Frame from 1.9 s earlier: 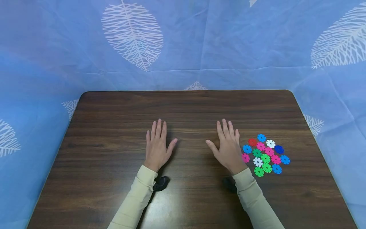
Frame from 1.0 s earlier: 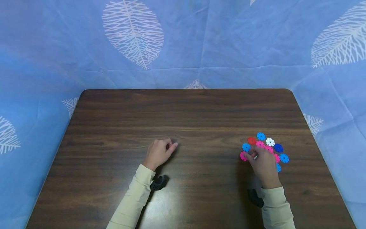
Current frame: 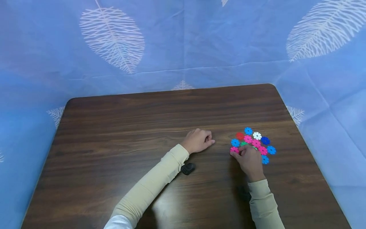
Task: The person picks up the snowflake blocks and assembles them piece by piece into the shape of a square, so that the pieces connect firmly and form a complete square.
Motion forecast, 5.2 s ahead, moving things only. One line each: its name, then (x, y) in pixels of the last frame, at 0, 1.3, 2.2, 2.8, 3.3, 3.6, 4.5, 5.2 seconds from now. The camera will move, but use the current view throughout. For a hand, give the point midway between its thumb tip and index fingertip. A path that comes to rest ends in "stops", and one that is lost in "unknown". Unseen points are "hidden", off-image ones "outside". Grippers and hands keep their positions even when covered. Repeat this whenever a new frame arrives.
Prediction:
pink snowflake block: (234, 151) (243, 157) (223, 149) (197, 145) (182, 144) (175, 145) (173, 145) (173, 147)
light blue snowflake block: (236, 143) (235, 142) (195, 144) (177, 147) (170, 148) stops
left hand: (215, 142) (239, 144) (200, 145) (182, 147) (175, 148) stops
right hand: (240, 153) (251, 158) (228, 149) (204, 144) (188, 141) (181, 142) stops

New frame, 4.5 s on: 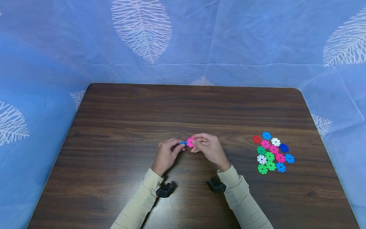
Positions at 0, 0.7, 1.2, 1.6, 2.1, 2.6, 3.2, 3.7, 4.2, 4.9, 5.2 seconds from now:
pink snowflake block: (191, 142) (191, 144) (189, 143) (187, 144) stops
light blue snowflake block: (183, 143) (184, 145) (181, 145) (180, 147) (178, 146) (179, 145) stops
light blue snowflake block: (289, 158) (289, 158) (289, 158) (289, 158) (289, 158) (289, 158) (290, 157) (290, 158) (292, 158) (293, 160) (271, 148)
right hand: (196, 140) (197, 141) (194, 141) (193, 143) (214, 140) (253, 143) (297, 155) (297, 158) (300, 160) (301, 159) (278, 147)

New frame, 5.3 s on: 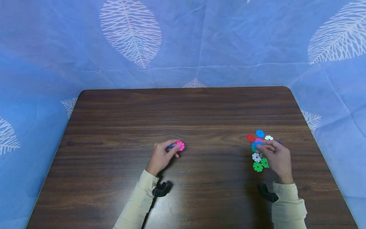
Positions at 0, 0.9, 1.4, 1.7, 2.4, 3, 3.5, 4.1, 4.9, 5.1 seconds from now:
pink snowflake block: (181, 146) (184, 147) (185, 148) (184, 147) (186, 148) (179, 148) (175, 147) (173, 146) stops
light blue snowflake block: (258, 146) (193, 145) (193, 146) (192, 146) (193, 147) (186, 147) (184, 146) (181, 144) (179, 143) (178, 143)
dark blue snowflake block: (279, 142) (279, 142) (279, 142) (279, 142) (279, 142) (279, 142) (277, 144) (278, 144) (283, 143) (273, 139)
right hand: (263, 144) (199, 146) (197, 148) (197, 148) (197, 148) (215, 145) (283, 145) (284, 143) (290, 141) (279, 137)

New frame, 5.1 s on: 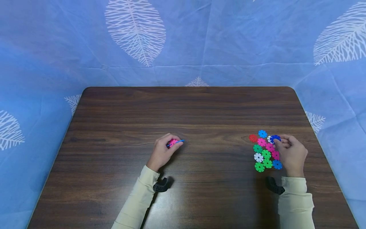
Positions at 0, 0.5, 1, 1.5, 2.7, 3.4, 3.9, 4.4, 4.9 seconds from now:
pink snowflake block: (174, 143) (175, 142) (177, 145) (177, 147) (182, 150) (177, 148) (173, 149) stops
light blue snowflake block: (168, 146) (169, 146) (171, 148) (171, 149) (177, 153) hidden hidden hidden hidden
light blue snowflake block: (181, 141) (182, 139) (185, 144) (186, 147) (190, 151) (185, 147) (180, 147) stops
dark blue snowflake block: (276, 139) (224, 140) (201, 144) (194, 146) (196, 149) (191, 144) (186, 146) stops
left hand: (185, 142) (187, 142) (190, 145) (191, 148) (197, 151) (193, 145) (190, 146) stops
right hand: (282, 138) (229, 139) (206, 141) (199, 143) (201, 146) (227, 140) (277, 135) (278, 137) (277, 139)

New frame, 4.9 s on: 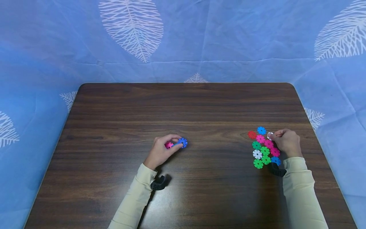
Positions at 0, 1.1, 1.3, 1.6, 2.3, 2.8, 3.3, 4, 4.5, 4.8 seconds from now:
pink snowflake block: (169, 145) (170, 145) (170, 144) (171, 144) (171, 145) (171, 146) (172, 147) (174, 148) (176, 151) (177, 152)
light blue snowflake block: (177, 144) (177, 143) (178, 143) (178, 143) (178, 143) (178, 144) (179, 145) (181, 146) (182, 149) (182, 150)
white snowflake block: (271, 135) (265, 135) (247, 135) (221, 137) (193, 142) stops
left hand: (187, 142) (187, 142) (187, 142) (188, 142) (188, 142) (189, 143) (189, 144) (192, 144) (195, 147) (195, 148)
right hand: (276, 136) (273, 134) (254, 134) (227, 137) (200, 143) (197, 143) (198, 144) (199, 142) stops

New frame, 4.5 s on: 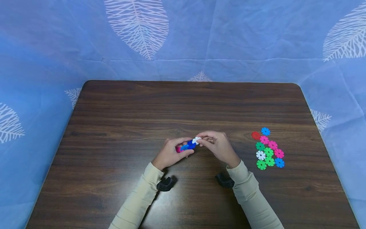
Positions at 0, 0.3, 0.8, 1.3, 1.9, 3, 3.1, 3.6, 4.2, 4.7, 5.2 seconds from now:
pink snowflake block: (179, 149) (180, 151) (178, 152) (175, 153) (170, 152) (169, 153) (169, 153) (169, 153) (174, 155) (176, 155) (178, 156)
light blue snowflake block: (185, 148) (185, 149) (179, 146) (179, 145) (173, 145) (172, 145) (172, 145) (172, 145) (176, 146) (179, 146) (181, 148)
dark blue snowflake block: (192, 144) (192, 145) (185, 141) (179, 140) hidden hidden hidden hidden hidden hidden hidden
white snowflake block: (197, 141) (196, 141) (189, 136) (180, 132) (172, 131) (172, 132) (171, 131) (170, 130) (175, 131) (177, 132) (179, 133)
light blue snowflake block: (280, 163) (280, 163) (280, 163) (280, 163) (280, 163) (283, 163) (284, 163) (273, 140) (207, 131) (191, 133) (188, 134)
left hand: (197, 146) (198, 147) (194, 141) (184, 135) (177, 132) (177, 132) (176, 132) (175, 131) (180, 132) (182, 132) (184, 133)
right hand: (201, 139) (200, 139) (225, 129) (259, 137) (296, 157) (291, 164) (293, 164) (279, 142) (213, 133) (196, 134) (193, 135)

